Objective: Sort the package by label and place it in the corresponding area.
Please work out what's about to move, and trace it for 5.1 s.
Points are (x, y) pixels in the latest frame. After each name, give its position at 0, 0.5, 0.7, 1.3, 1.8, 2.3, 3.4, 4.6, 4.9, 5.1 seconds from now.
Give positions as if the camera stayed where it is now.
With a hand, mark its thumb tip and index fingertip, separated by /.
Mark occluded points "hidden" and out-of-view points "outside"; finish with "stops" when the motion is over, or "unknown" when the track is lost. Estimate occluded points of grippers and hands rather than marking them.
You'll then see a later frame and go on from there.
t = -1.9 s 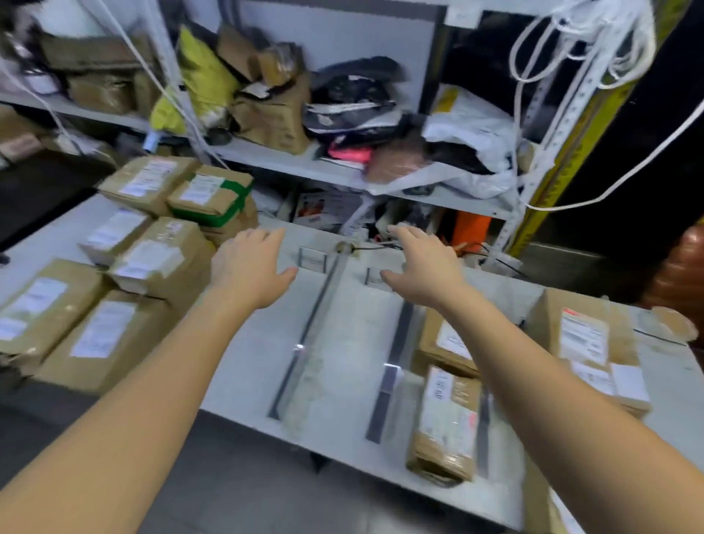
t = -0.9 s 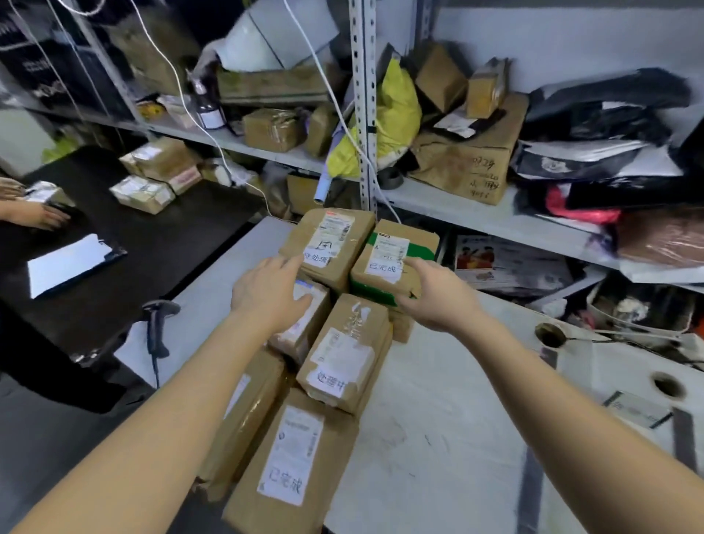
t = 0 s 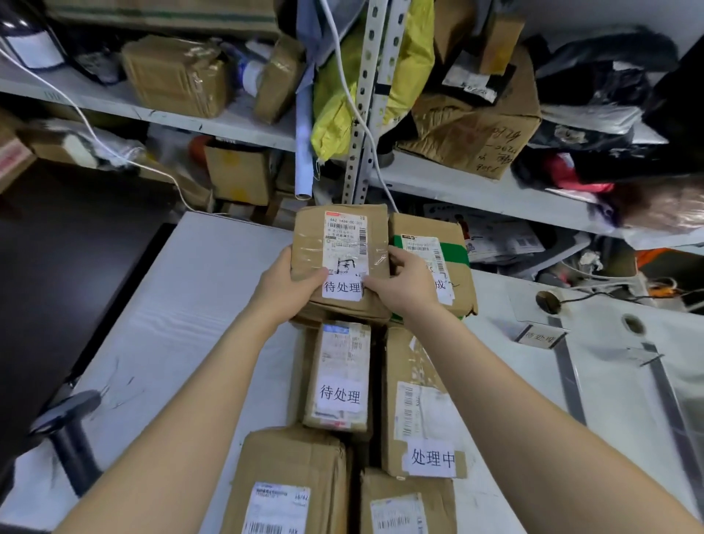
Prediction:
bulky taped box labeled 待处理 with handwritten mark: (341, 262) (350, 221) (397, 196) outside outside (615, 420) (566, 417) stops
box with green tape labeled 已完成: (438, 264) (438, 264) (438, 264) (438, 264) (438, 264) (438, 264) (438, 264) (435, 260) (525, 259) (606, 284)
left hand: (326, 270)/(313, 250) (334, 215)/(304, 198) (389, 182)/(343, 166) outside outside (642, 424)/(599, 390) (567, 406)/(538, 348) (449, 273)/(429, 248) (555, 266)/(535, 240) (663, 306)/(631, 272)
right hand: (359, 279)/(377, 251) (383, 243)/(403, 204) (440, 233)/(464, 186) outside outside (669, 448)/(663, 401) (634, 408)/(630, 351) (464, 282)/(487, 251) (573, 285)/(591, 255) (685, 329)/(692, 286)

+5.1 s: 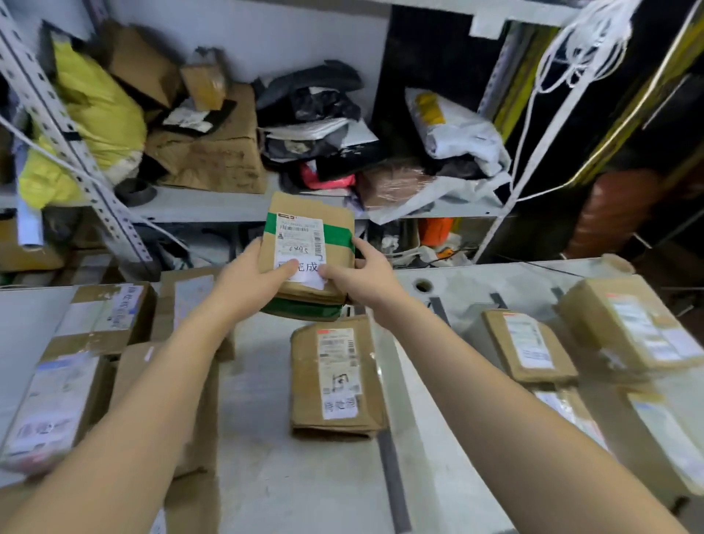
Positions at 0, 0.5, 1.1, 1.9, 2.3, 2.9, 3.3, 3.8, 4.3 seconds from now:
box with green tape labeled 已完成: (308, 254) (472, 293) (541, 314) (536, 327) stops
left hand: (296, 258)/(283, 238) (504, 311)/(476, 284) (566, 330)/(537, 303) (556, 352)/(511, 319) (454, 375)/(412, 333) (132, 494)/(81, 446) outside (25, 418)/outside (24, 414)/(35, 382)
right hand: (316, 271)/(351, 238) (529, 321)/(538, 276) (582, 326)/(595, 296) (577, 333)/(573, 296) (513, 339)/(495, 291) (276, 419)/(261, 350) (138, 412)/(132, 352) (52, 412)/(83, 356) (33, 430)/(55, 382)

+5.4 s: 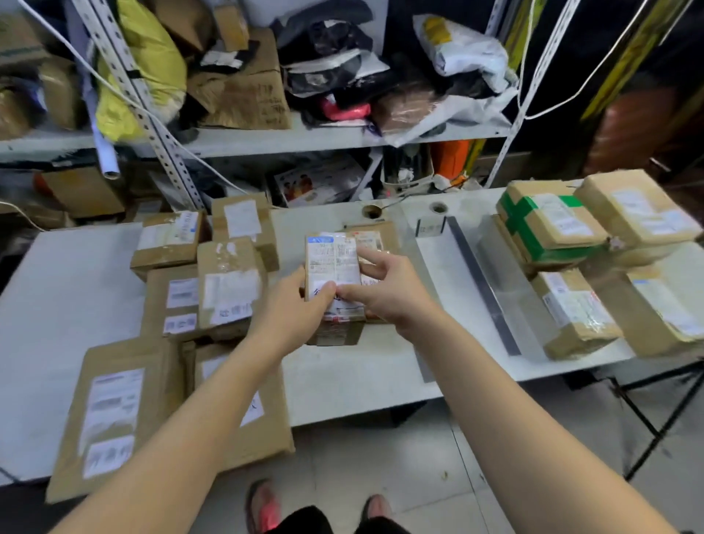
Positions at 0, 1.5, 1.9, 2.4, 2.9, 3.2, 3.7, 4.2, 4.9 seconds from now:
small narrow box labeled 待处理 with blue-topped label: (334, 282) (382, 350) stops
small box labeled 处理中 with torn sticker marks: (231, 284) (231, 284) (231, 284) (231, 287) (237, 266) (293, 245) (443, 234) (481, 223) (454, 266)
left hand: (331, 279)/(329, 267) (296, 319)/(283, 290) (197, 294)/(184, 279) (217, 297)/(212, 293) (225, 274)/(222, 264) (280, 260)/(278, 240) (448, 249)/(447, 231) (481, 233)/(472, 219) (455, 274)/(442, 268)
right hand: (337, 295)/(343, 254) (334, 300)/(339, 270) (260, 285)/(265, 254) (230, 300)/(246, 269) (238, 279)/(252, 252) (301, 268)/(309, 239) (469, 253)/(466, 227) (501, 236)/(500, 218) (472, 273)/(470, 262)

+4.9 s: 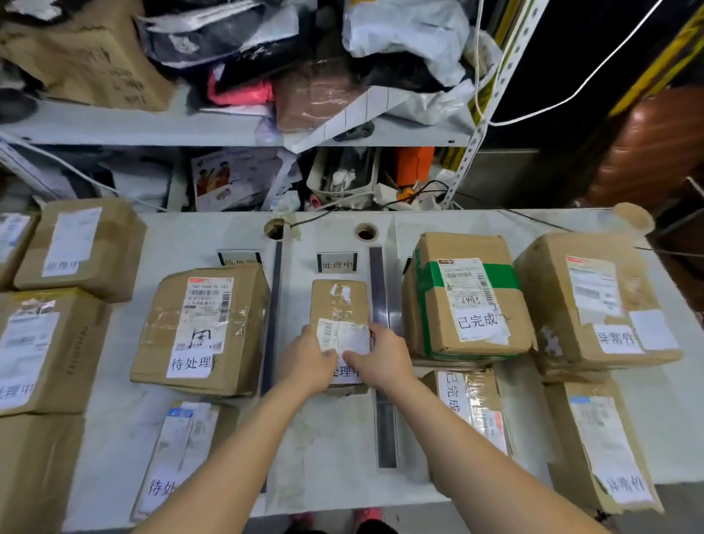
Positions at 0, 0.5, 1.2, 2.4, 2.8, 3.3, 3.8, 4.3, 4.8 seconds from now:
large worn box labeled 异常件: outside outside outside outside outside outside outside (195, 454) (477, 422)
left hand: (331, 348)/(321, 332) (328, 328)/(315, 306) (96, 330)/(69, 292) outside outside outside outside (86, 508)/(142, 422) (475, 436)/(448, 371)
right hand: (347, 354)/(356, 332) (355, 335)/(357, 317) (226, 300)/(228, 252) outside outside outside outside (179, 533)/(287, 417) (549, 482)/(616, 407)

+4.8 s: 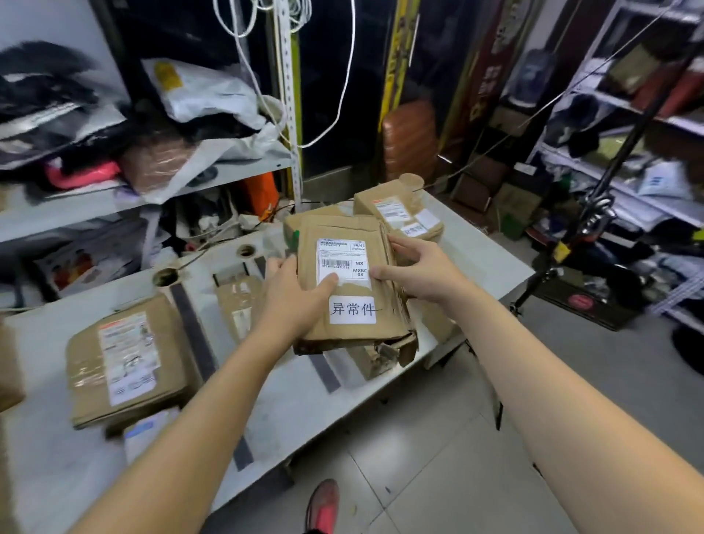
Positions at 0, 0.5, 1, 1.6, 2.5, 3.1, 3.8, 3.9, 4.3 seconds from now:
large worn box labeled 异常件: (350, 282) (427, 257) (466, 265) (448, 294) stops
left hand: (337, 266)/(317, 254) (423, 242)/(403, 236) (472, 251)/(446, 247) (459, 283)/(431, 281) (439, 264)/(406, 252) (277, 304)/(238, 283) outside outside outside
right hand: (375, 265)/(392, 229) (449, 239)/(452, 214) (489, 245)/(479, 225) (469, 271)/(460, 251) (462, 246)/(452, 225) (348, 249)/(331, 220) (85, 336)/(65, 301) (54, 342)/(31, 309) outside

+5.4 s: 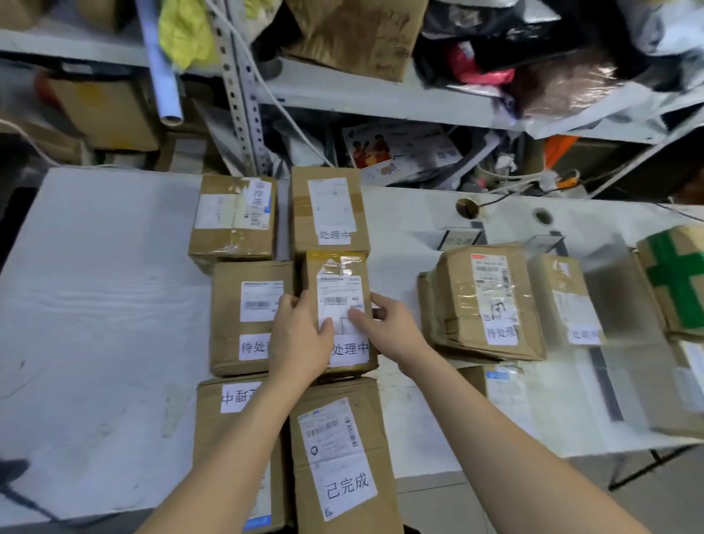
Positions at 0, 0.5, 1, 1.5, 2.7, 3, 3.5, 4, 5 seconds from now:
box with yellow tape labeled 处理中: (339, 312) (422, 284) (634, 271) (652, 288) (600, 298) stops
left hand: (330, 313)/(320, 292) (417, 278)/(407, 251) (665, 286)/(650, 233) (672, 306)/(661, 259) (624, 279)/(591, 222) (544, 291)/(512, 225) (277, 333)/(242, 266) (209, 337)/(178, 293) (240, 319)/(226, 302)
right hand: (354, 311)/(351, 298) (448, 281)/(441, 264) (687, 282)/(679, 252) (697, 299)/(689, 267) (636, 278)/(641, 232) (591, 275)/(595, 216) (399, 325)/(396, 265) (304, 335)/(305, 289) (277, 323)/(283, 281)

